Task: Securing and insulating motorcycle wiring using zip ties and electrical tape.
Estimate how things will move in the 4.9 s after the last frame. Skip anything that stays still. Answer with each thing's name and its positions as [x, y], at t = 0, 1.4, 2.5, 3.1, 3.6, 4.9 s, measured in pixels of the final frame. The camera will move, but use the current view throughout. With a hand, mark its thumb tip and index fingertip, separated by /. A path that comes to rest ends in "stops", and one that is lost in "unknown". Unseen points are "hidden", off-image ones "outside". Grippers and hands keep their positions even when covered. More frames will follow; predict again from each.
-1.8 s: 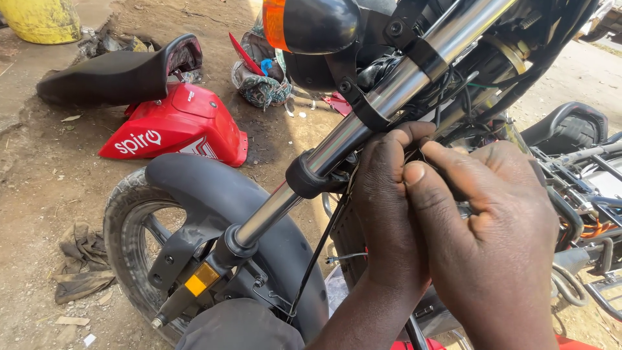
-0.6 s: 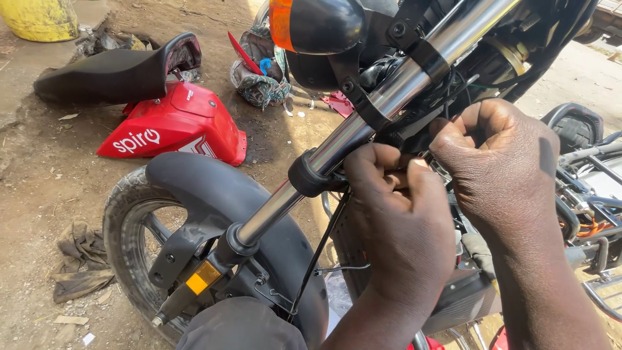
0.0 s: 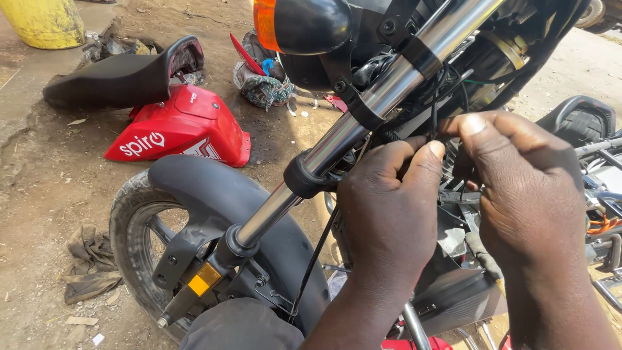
thin black cable with connector: [434, 136] [416, 153] [434, 145] [431, 154] stops
left hand: [431, 147]/[432, 167] [399, 172]/[400, 186] [423, 179]/[418, 166] [426, 164]/[430, 150] [426, 172]/[434, 159] [413, 161]/[428, 169]
right hand: [468, 119]/[442, 130] [401, 167]/[427, 181] [446, 151]/[447, 157] [460, 156]/[439, 157] [442, 166]/[443, 166] [431, 160]/[440, 159]

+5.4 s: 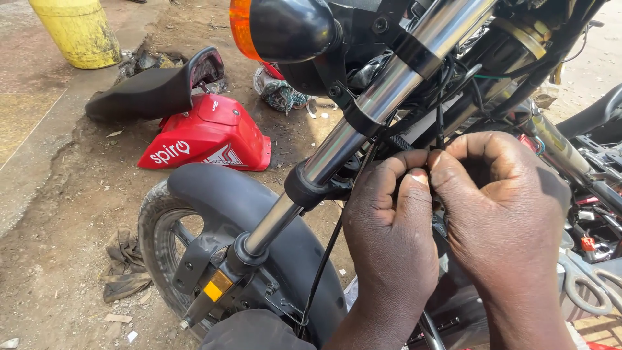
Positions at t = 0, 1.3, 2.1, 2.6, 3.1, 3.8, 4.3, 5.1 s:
thin black cable with connector: [434, 156] [428, 170] [417, 170] [427, 175] [414, 205] [425, 213] [443, 248] [473, 117]
left hand: [414, 177]/[433, 163] [437, 152]/[438, 153] [441, 148]/[448, 153] [445, 142]/[446, 148] [405, 144]/[406, 155] [401, 153]/[394, 177] [388, 148]/[388, 147] [416, 186]/[413, 159]
right hand: [447, 160]/[447, 164] [440, 213]/[429, 193] [400, 251]/[427, 259] unknown

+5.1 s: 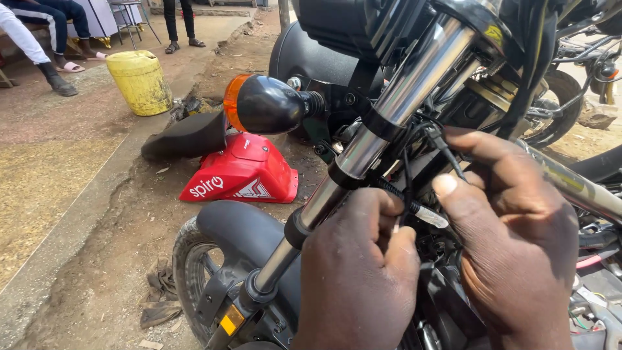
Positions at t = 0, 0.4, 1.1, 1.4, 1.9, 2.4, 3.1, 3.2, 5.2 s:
thin black cable with connector: [452, 170] [458, 167] [401, 212] [411, 215] [457, 126] [461, 192] [411, 158] [414, 159] [431, 203]
left hand: [402, 234]/[400, 208] [367, 204]/[373, 176] [390, 218]/[386, 197] [384, 197]/[385, 170] [408, 216]/[404, 145] [345, 215]/[367, 185] [386, 249]/[390, 183] [411, 250]/[386, 168] [394, 216]/[378, 182]
right hand: [440, 182]/[458, 137] [429, 162]/[451, 115] [413, 210]/[409, 182] [416, 205]/[395, 195] [440, 145]/[458, 108] [476, 150]/[495, 144] [436, 165]/[438, 135] [454, 169]/[445, 125] unknown

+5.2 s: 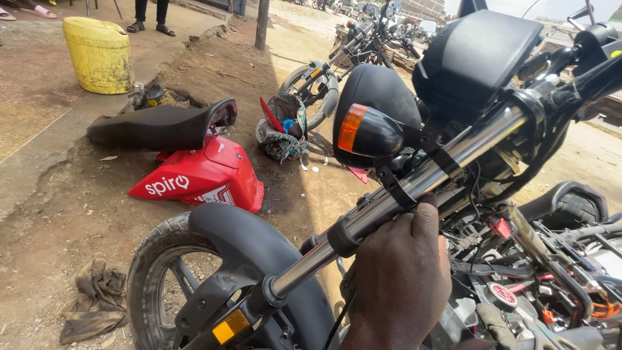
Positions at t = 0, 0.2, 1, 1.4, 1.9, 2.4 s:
thin black cable with connector: [471, 228] [473, 217] [462, 209] [405, 245] [403, 272] hidden
motorcycle front fork and steering assembly: [400, 194] [400, 194] [400, 194] [400, 194] [412, 211] [443, 277]
left hand: [436, 235]/[428, 207] [438, 241]/[432, 202] [424, 233]/[433, 200] [396, 218]/[383, 224] [415, 245]/[403, 233] [459, 302]/[434, 274]

